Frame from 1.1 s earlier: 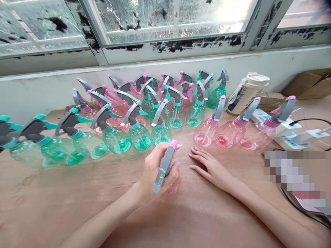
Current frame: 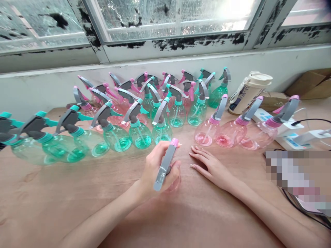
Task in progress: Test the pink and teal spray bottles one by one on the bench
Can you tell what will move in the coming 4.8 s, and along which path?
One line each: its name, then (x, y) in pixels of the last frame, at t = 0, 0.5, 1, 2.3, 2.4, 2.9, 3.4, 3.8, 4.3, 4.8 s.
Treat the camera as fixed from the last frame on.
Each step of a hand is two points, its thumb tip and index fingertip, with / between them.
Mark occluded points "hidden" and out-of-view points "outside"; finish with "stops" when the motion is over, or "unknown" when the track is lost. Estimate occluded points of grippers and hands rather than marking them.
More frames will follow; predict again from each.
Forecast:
left hand: (176, 162)/(180, 148) (176, 162)/(180, 148) (176, 159)/(180, 157) (176, 162)/(180, 150) (176, 161)/(179, 149) (176, 159)/(178, 160) (177, 162)/(180, 149) (176, 162)/(180, 149) (176, 161)/(180, 153) (180, 161)/(180, 150)

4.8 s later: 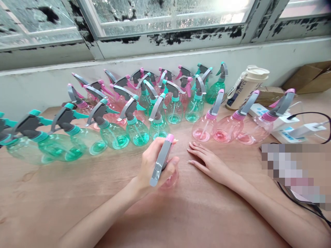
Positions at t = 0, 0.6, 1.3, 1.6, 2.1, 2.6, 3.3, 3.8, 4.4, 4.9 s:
pink spray bottle with grey trigger head: (166, 169) (166, 169) (182, 127) (181, 120) (183, 122) stops
pink spray bottle with grey trigger head: (206, 123) (206, 123) (206, 123) (206, 123) (206, 123) (209, 120) (196, 165) (175, 167) (170, 170) (170, 173)
left hand: (176, 157)/(176, 145) (174, 159)/(176, 145) (190, 114)/(190, 105) (193, 104)/(186, 95) (197, 143)/(193, 125) (217, 117)/(210, 112) (207, 171)/(199, 164) (185, 166)/(182, 144) (175, 165)/(184, 147) (175, 164)/(183, 150)
right hand: (191, 162)/(186, 151) (191, 162)/(186, 151) (205, 151)/(200, 146) (203, 153)/(198, 147) (210, 148)/(208, 142) (265, 191)/(274, 185) (196, 190)/(203, 154) (169, 199)/(166, 165) (193, 155)/(187, 149) (193, 157)/(188, 148)

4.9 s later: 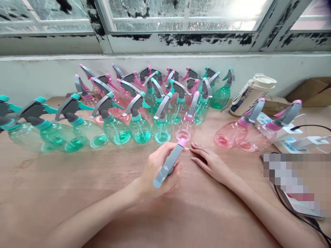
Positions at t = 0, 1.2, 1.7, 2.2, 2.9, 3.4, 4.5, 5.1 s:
left hand: (177, 164)/(186, 151) (178, 162)/(182, 147) (177, 163)/(182, 147) (174, 156)/(173, 156) (177, 158)/(182, 144) stops

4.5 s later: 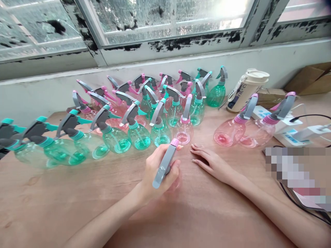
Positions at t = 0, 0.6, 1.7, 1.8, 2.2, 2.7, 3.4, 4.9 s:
pink spray bottle with grey trigger head: (170, 172) (170, 172) (171, 172) (171, 172) (171, 172) (170, 172) (171, 172) (208, 131)
left hand: (175, 161)/(179, 149) (176, 162)/(180, 150) (177, 161)/(180, 150) (176, 162)/(181, 150) (176, 162)/(181, 150) (176, 161)/(181, 151) (181, 162)/(182, 151) (220, 123)/(213, 123)
right hand: (195, 162)/(189, 152) (195, 162)/(190, 152) (196, 162)/(190, 152) (195, 162)/(189, 152) (195, 162)/(189, 152) (195, 162)/(189, 152) (195, 162)/(190, 152) (260, 137)/(259, 129)

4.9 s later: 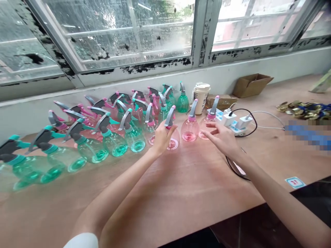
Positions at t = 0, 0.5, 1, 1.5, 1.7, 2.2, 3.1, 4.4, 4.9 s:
pink spray bottle with grey trigger head: (190, 125) (191, 126) (189, 138) (140, 170) (130, 172) (130, 170) stops
left hand: (177, 125)/(173, 125) (177, 117)/(173, 116) (166, 152)/(162, 139) (145, 160)/(143, 144) (135, 162)/(140, 152) (136, 155)/(141, 153) (135, 158)/(140, 150) (136, 159)/(143, 152) (137, 159)/(140, 150)
right hand: (202, 130)/(204, 125) (187, 129)/(194, 117) (183, 146)/(191, 136) (133, 186)/(139, 166) (146, 178)/(144, 160) (163, 167)/(160, 154) (166, 167)/(162, 158) stops

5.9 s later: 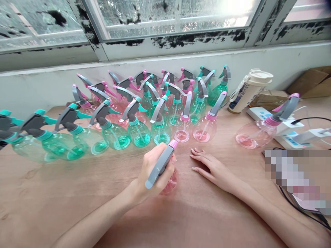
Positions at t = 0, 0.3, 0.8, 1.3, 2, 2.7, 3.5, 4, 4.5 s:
pink spray bottle with grey trigger head: (165, 173) (168, 172) (168, 171) (168, 172) (168, 171) (168, 170) (167, 173) (168, 170) (172, 167)
left hand: (173, 159)/(174, 165) (174, 160)/(180, 150) (174, 159)/(179, 150) (175, 160)/(179, 152) (175, 159)/(180, 152) (175, 158)/(178, 149) (178, 159)/(178, 159) (181, 162)/(178, 148) (180, 170)/(174, 141)

